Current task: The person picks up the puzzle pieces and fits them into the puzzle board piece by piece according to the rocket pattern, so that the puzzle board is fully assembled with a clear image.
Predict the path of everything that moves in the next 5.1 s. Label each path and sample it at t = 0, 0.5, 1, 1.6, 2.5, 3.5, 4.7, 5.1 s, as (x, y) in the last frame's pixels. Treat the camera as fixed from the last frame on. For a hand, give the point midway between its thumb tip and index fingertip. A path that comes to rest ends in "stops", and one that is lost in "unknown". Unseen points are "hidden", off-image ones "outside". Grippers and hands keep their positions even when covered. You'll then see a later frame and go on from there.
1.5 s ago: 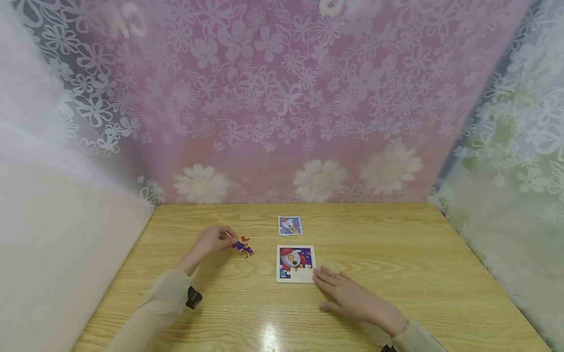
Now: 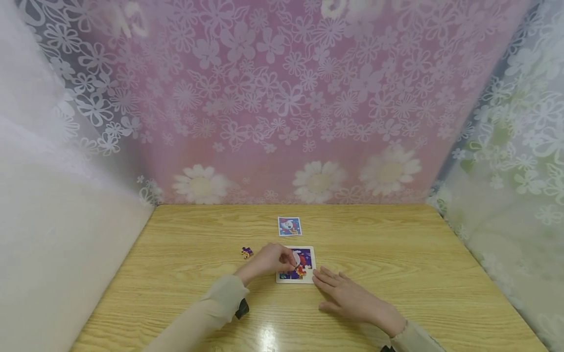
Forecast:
purple and yellow puzzle piece: (247, 252) (247, 252) (247, 252) (247, 252) (247, 252) (251, 252) (294, 247) (302, 265)
left hand: (300, 267) (299, 267) (304, 271) (300, 256) (259, 237) (255, 245) (299, 240) (311, 254)

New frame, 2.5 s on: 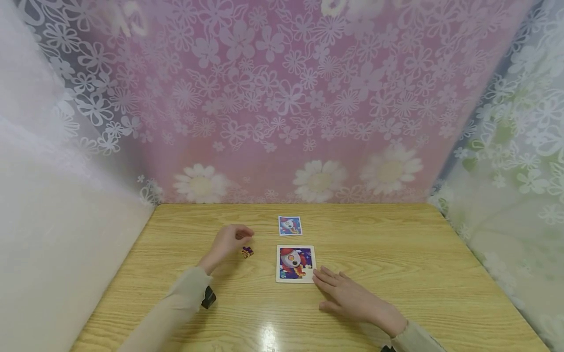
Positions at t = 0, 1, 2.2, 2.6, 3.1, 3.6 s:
purple and yellow puzzle piece: (248, 251) (251, 251) (293, 246) (302, 264) (306, 272) hidden
left hand: (259, 236) (256, 245) (299, 239) (311, 254) (315, 264) unknown

